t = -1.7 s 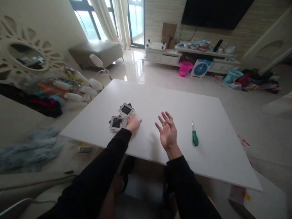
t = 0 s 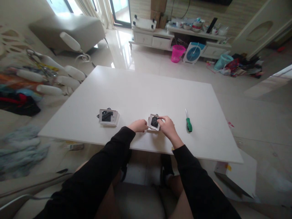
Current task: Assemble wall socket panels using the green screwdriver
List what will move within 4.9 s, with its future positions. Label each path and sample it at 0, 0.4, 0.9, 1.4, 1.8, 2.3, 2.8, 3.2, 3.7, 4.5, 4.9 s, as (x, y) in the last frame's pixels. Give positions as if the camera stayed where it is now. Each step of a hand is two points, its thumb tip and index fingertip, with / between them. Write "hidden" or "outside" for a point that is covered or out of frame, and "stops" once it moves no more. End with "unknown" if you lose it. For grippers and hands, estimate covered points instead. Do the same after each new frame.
cream plastic socket back box: (153, 126) (154, 132) (154, 132) (154, 132) (154, 132) (154, 132) (154, 132) (154, 132) (152, 132) (158, 114) (154, 114)
black and white socket module: (155, 122) (156, 125) (157, 127) (154, 129) (151, 125) (150, 112) (159, 115) (168, 121) (164, 123) stops
thin white socket cover frame: (154, 122) (155, 123) (169, 111) (167, 112) (166, 116) (163, 119) (163, 119) (162, 119) (162, 119) hidden hidden
left hand: (147, 128)/(145, 131) (145, 132)/(143, 134) (151, 129)/(159, 122) (151, 132)/(154, 127) (150, 122)/(150, 121) (147, 109)/(143, 107) (153, 113)/(150, 111) (149, 124)/(151, 121) (147, 124)/(149, 125) (144, 111)/(147, 111) (148, 113)/(155, 113)
right hand: (158, 119)/(157, 119) (161, 118)/(158, 118) (174, 114)/(175, 111) (174, 115)/(175, 111) (172, 116)/(172, 114) (169, 117)/(169, 116) (163, 115)/(164, 114) (171, 122)/(173, 120) (173, 121)/(177, 119) (164, 112)/(165, 112) (158, 116)/(162, 110)

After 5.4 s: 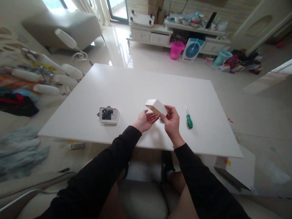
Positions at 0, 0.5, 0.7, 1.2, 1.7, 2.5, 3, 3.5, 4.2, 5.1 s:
cream plastic socket back box: (156, 107) (165, 105) (166, 107) (171, 107) (175, 108) (164, 109) (160, 108) (163, 108) stops
left hand: (149, 110)/(156, 110) (148, 114)/(150, 109) (143, 118)/(147, 117) (139, 119)/(146, 114) (133, 119)/(139, 109) (157, 109)/(153, 108) (153, 107)/(150, 107) (153, 107)/(155, 107) stops
right hand: (160, 113)/(164, 107) (170, 108)/(172, 106) (172, 108)/(173, 109) (174, 107)/(175, 109) (175, 108)/(176, 109) (169, 109)/(168, 112) (168, 109)/(167, 109) stops

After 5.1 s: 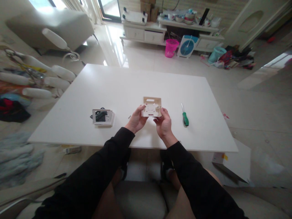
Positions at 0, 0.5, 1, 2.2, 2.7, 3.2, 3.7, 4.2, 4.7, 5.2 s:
left hand: (145, 105)/(148, 105) (146, 105)/(150, 104) (146, 105)/(150, 105) (144, 104)/(148, 105) (144, 104)/(148, 105) (143, 104)/(147, 104) (143, 103)/(147, 105) (140, 102)/(146, 104) stops
right hand: (161, 108)/(161, 110) (160, 109)/(160, 111) (159, 110)/(158, 111) (155, 110)/(155, 112) (155, 110)/(154, 113) stops

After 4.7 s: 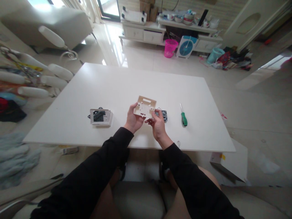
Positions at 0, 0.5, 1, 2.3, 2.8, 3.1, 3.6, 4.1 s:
cream plastic socket back box: (146, 107) (145, 108) (145, 108) (154, 110) (151, 116) (148, 118) (146, 125) (146, 127)
left hand: (138, 102)/(144, 103) (139, 103)/(143, 103) (138, 102)/(144, 103) (148, 110)/(146, 109) (147, 111)/(145, 111) (144, 114)/(145, 115) (141, 120)/(143, 120) (140, 122)/(144, 122)
right hand: (151, 110)/(153, 112) (151, 110)/(153, 112) (151, 110)/(153, 113) (158, 113)/(164, 108) (157, 114)/(158, 111) (156, 118)/(154, 112) (155, 124)/(151, 123) (153, 128)/(151, 127)

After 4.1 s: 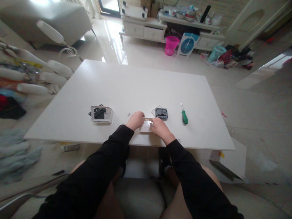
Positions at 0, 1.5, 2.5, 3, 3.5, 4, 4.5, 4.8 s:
small metal screws: (129, 114) (134, 115) (136, 116) (137, 117) hidden hidden hidden hidden
left hand: (141, 120)/(144, 120) (129, 118)/(133, 114) (132, 118)/(137, 117) (134, 119)/(137, 118) (134, 119)/(137, 119) (132, 118)/(135, 118) (132, 118)/(135, 116) (134, 116)/(136, 114)
right hand: (154, 126)/(151, 125) (151, 122)/(151, 120) (150, 124)/(149, 122) (149, 124)/(149, 122) (149, 124)/(149, 122) (150, 123)/(150, 120) (168, 113)/(168, 114) (168, 114)/(168, 115)

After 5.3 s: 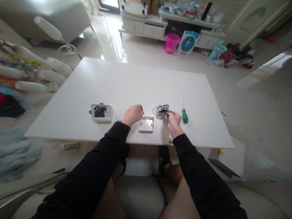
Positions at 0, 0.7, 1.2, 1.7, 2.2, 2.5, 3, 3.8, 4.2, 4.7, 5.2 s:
black and white socket module: (163, 109) (152, 106) (151, 108) (150, 108) (154, 112) (153, 106) (152, 106) (148, 119) (147, 123) stops
left hand: (142, 112)/(143, 113) (148, 107)/(147, 103) (153, 107)/(149, 103) (147, 100)/(148, 102) (152, 110)/(152, 107) (151, 109)/(149, 104) (151, 106)/(150, 105) (141, 106)/(142, 108) stops
right hand: (167, 112)/(168, 111) (159, 111)/(161, 104) (157, 108)/(160, 103) (156, 111)/(157, 109) (162, 104)/(163, 104) (162, 108)/(163, 105) (151, 114)/(154, 104) (149, 126)/(148, 115) (149, 130)/(145, 120) stops

